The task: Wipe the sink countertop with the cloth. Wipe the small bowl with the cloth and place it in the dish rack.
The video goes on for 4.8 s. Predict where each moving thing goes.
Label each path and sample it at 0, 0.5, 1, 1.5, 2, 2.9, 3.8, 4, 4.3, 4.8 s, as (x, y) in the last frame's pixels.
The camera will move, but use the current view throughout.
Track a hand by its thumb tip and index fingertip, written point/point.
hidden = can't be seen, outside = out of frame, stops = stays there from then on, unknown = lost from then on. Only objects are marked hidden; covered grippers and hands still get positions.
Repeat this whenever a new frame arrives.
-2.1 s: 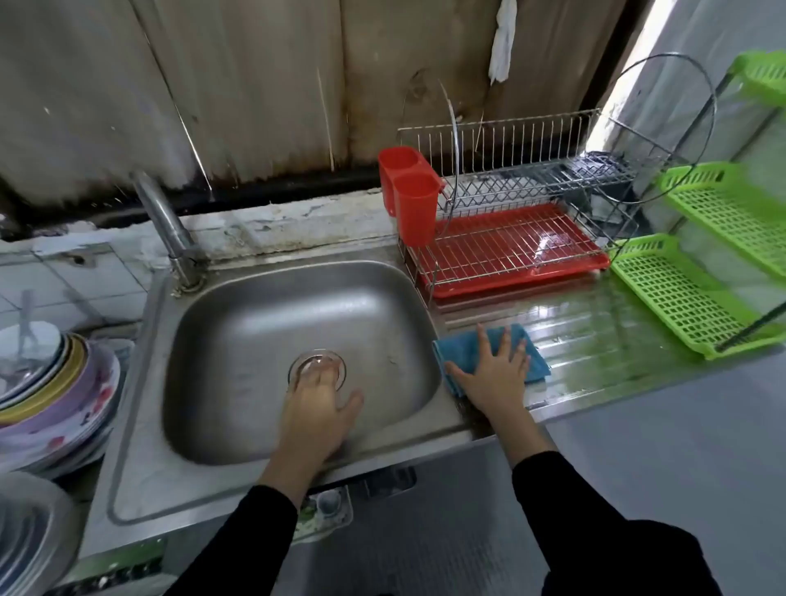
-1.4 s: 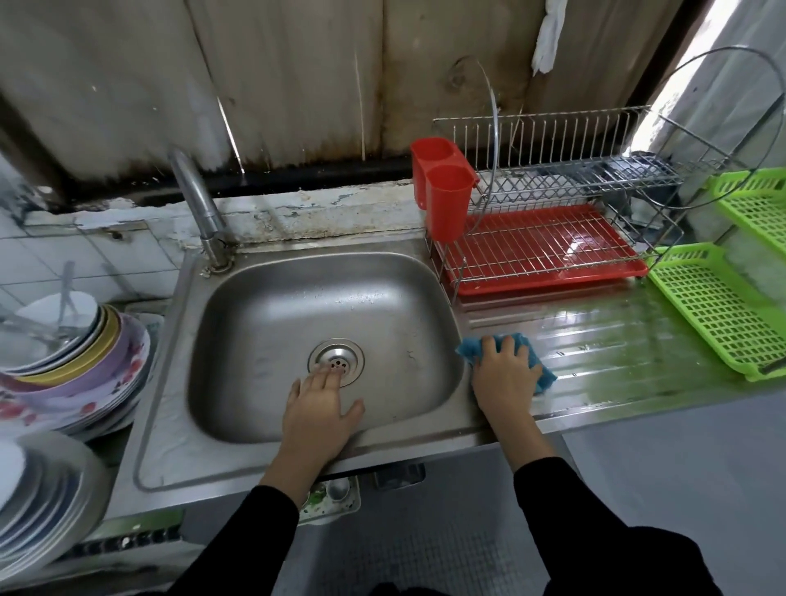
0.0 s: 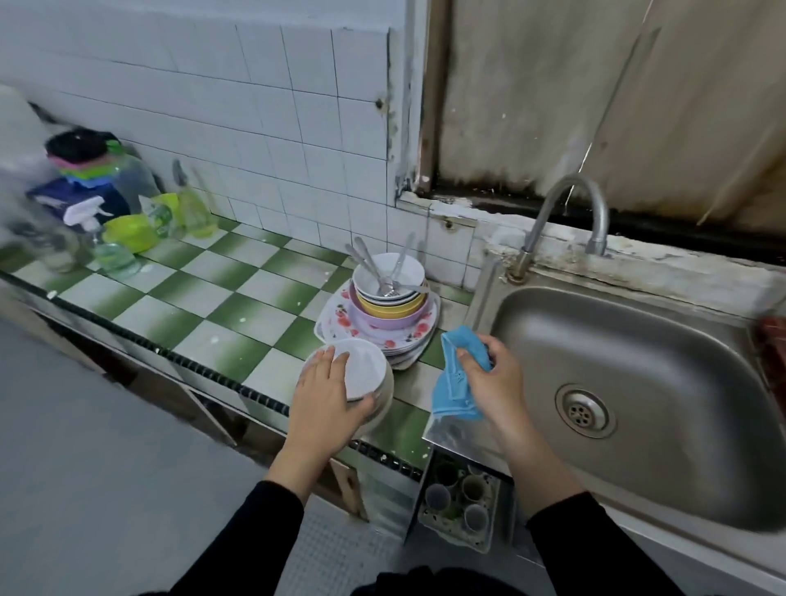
blue cloth: (458, 375) (416, 378) (416, 381) (417, 373) (416, 375) (409, 353) (412, 347) stops
small white bowl with blue stripes: (354, 367) (355, 372) (349, 372) (350, 371) (348, 367) (338, 359) (323, 350) (323, 350) (323, 347) (331, 346)
left hand: (371, 393)/(342, 350) (373, 405)/(323, 343) (374, 397)/(336, 343) (373, 395)/(333, 343) (372, 391)/(325, 338) (358, 386)/(311, 328) (339, 383)/(293, 314) (338, 385)/(295, 314) (340, 381)/(302, 308) (335, 384)/(325, 306)
right hand: (459, 350)/(461, 337) (415, 355)/(416, 330) (395, 358)/(382, 347) (398, 355)/(379, 349) (397, 356)/(375, 345) (396, 332)/(381, 311) (399, 324)/(390, 304) (398, 322)/(389, 302) (400, 320)/(391, 299) (408, 324)/(392, 301)

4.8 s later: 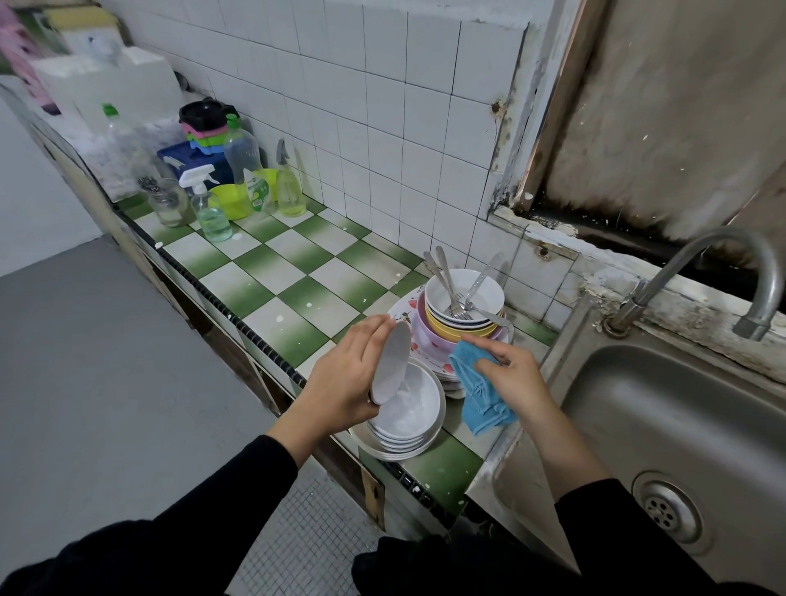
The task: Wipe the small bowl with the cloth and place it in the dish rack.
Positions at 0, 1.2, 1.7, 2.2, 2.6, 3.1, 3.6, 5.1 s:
blue cloth: (480, 388) (402, 249) (368, 258) (357, 265) (352, 264) (349, 246) (343, 265) (345, 283)
small white bowl with blue stripes: (388, 361) (396, 275) (366, 256) (354, 252) (349, 259) (353, 270) (320, 248) (346, 273)
left hand: (384, 406)/(391, 323) (428, 313)/(374, 216) (404, 315)/(342, 205) (387, 315)/(329, 197) (388, 318)/(321, 208) (371, 338)/(328, 211) (362, 321)/(297, 204) (385, 348)/(315, 222)
right hand: (476, 360)/(464, 331) (390, 258)/(404, 212) (364, 260)/(330, 214) (361, 274)/(317, 258) (350, 277)/(313, 255) (388, 255)/(354, 276) (380, 279)/(326, 293) (336, 262)/(300, 239)

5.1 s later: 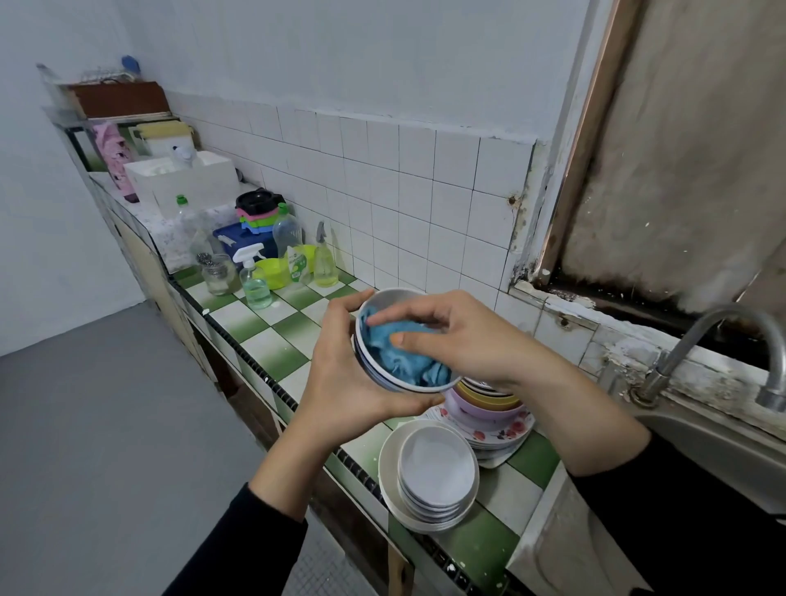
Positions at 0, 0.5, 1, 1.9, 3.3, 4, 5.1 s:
blue cloth: (403, 351) (409, 348) (410, 343) (459, 325) (441, 317) (432, 321) (454, 342)
small white bowl with blue stripes: (403, 343) (408, 354) (411, 336) (433, 372) (411, 353) (408, 354) (405, 325)
left hand: (436, 408)/(377, 302) (438, 417)/(383, 312) (448, 395)/(390, 300) (427, 364)/(409, 312) (403, 338)/(387, 301) (396, 337)/(384, 302) (368, 302)/(374, 280)
right hand: (395, 334)/(369, 316) (412, 346)/(383, 335) (405, 334)/(375, 320) (460, 382)/(422, 335) (446, 330)/(434, 287) (433, 340)/(424, 298) (442, 352)/(443, 316)

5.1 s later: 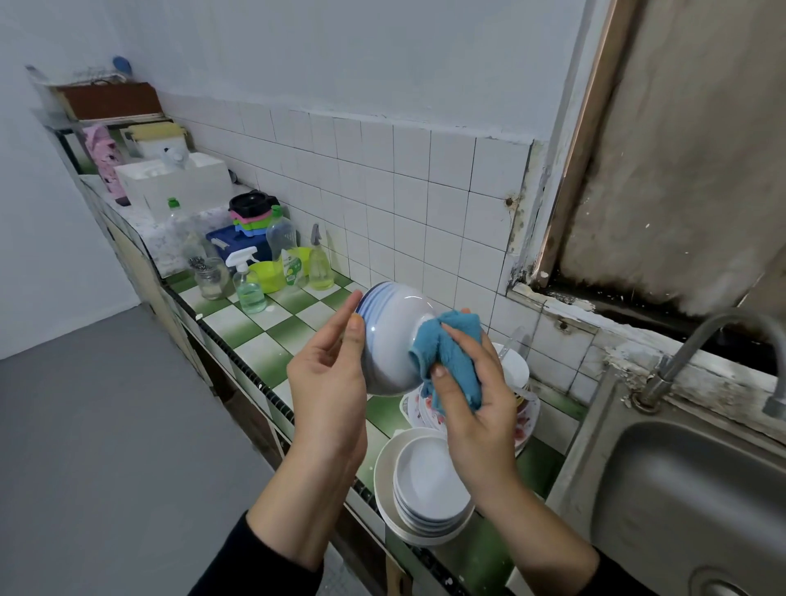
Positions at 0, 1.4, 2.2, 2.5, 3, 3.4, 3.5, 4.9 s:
blue cloth: (448, 356) (470, 333) (413, 369) (420, 382) (465, 365) (432, 354) (461, 350) (440, 314)
small white bowl with blue stripes: (397, 338) (413, 360) (382, 335) (384, 329) (390, 328) (398, 368) (393, 360) (409, 325)
left hand: (357, 315)/(363, 291) (367, 329)/(379, 311) (334, 302)/(347, 294) (335, 298)/(345, 291) (327, 292)/(352, 286) (359, 318)/(376, 313) (351, 315)/(369, 308) (384, 301)/(402, 284)
right hand: (436, 366)/(436, 329) (472, 328)/(464, 303) (393, 388)/(392, 361) (401, 394)/(406, 372) (461, 358)/(466, 336) (428, 362)/(432, 315) (447, 351)/(465, 291) (434, 310)/(425, 283)

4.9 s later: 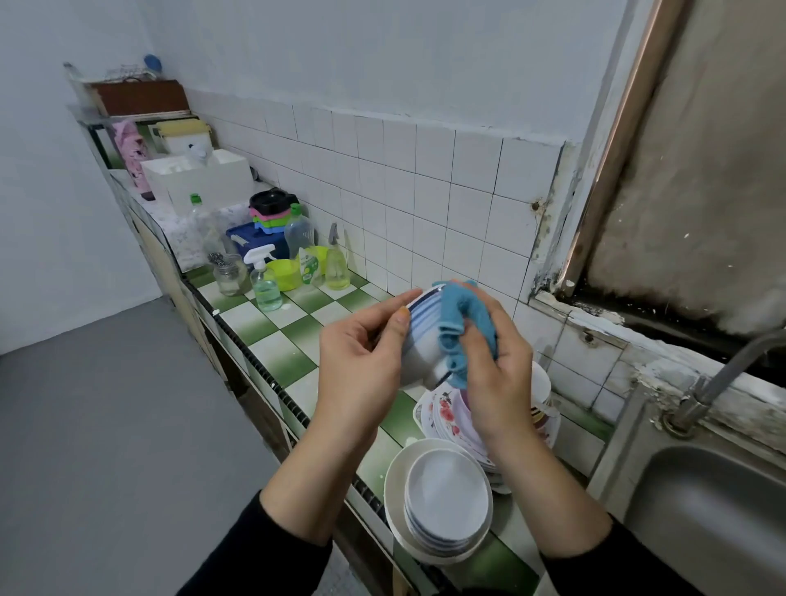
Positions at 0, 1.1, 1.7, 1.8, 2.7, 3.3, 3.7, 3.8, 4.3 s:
blue cloth: (463, 326) (416, 319) (397, 358) (385, 372) (371, 360) (361, 381) (397, 366) (383, 382) (382, 365)
small white bowl with blue stripes: (430, 337) (406, 334) (391, 362) (374, 362) (373, 366) (358, 378) (400, 397) (385, 386) (377, 364)
left hand: (403, 309)/(424, 292) (448, 390)/(381, 285) (442, 422)/(363, 296) (430, 421)/(353, 297) (419, 430)/(347, 303) (413, 440)/(341, 316) (443, 459)/(371, 323) (433, 452)/(363, 318) (424, 426)/(355, 299)
right hand: (457, 322)/(448, 292) (407, 310)/(396, 294) (376, 380)/(358, 335) (380, 395)/(347, 361) (377, 375)/(337, 348) (382, 401)/(343, 383) (403, 369)/(367, 352) (382, 391)/(351, 363) (384, 373)/(352, 349)

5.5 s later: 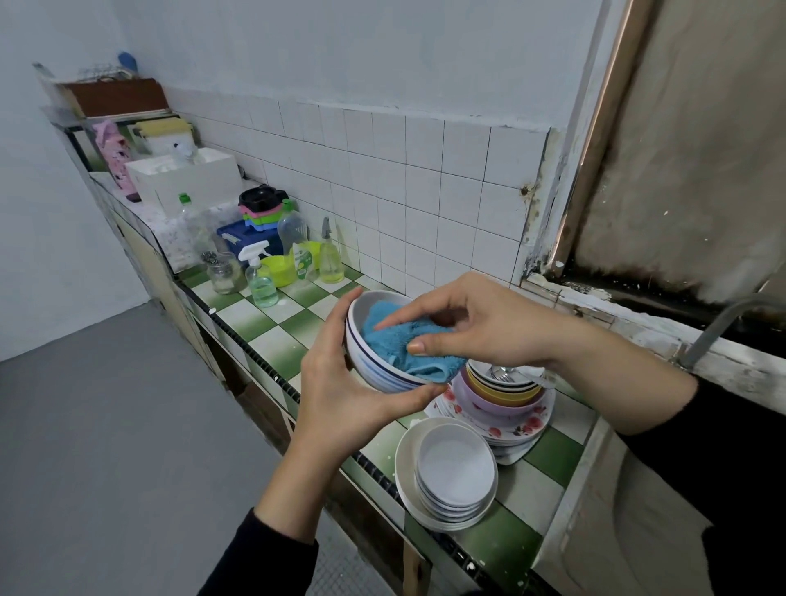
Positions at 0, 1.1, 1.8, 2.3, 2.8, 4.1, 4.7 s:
blue cloth: (410, 344) (384, 358) (501, 403) outside hidden hidden outside
small white bowl with blue stripes: (395, 344) (374, 356) (397, 352) (635, 465) hidden hidden outside
left hand: (440, 385)/(375, 289) (418, 407)/(359, 303) (426, 379)/(383, 315) (674, 507)/(612, 411) unknown
right hand: (407, 348)/(377, 326) (404, 376)/(366, 369) (517, 384)/(482, 336) (668, 535)/(741, 425) unknown

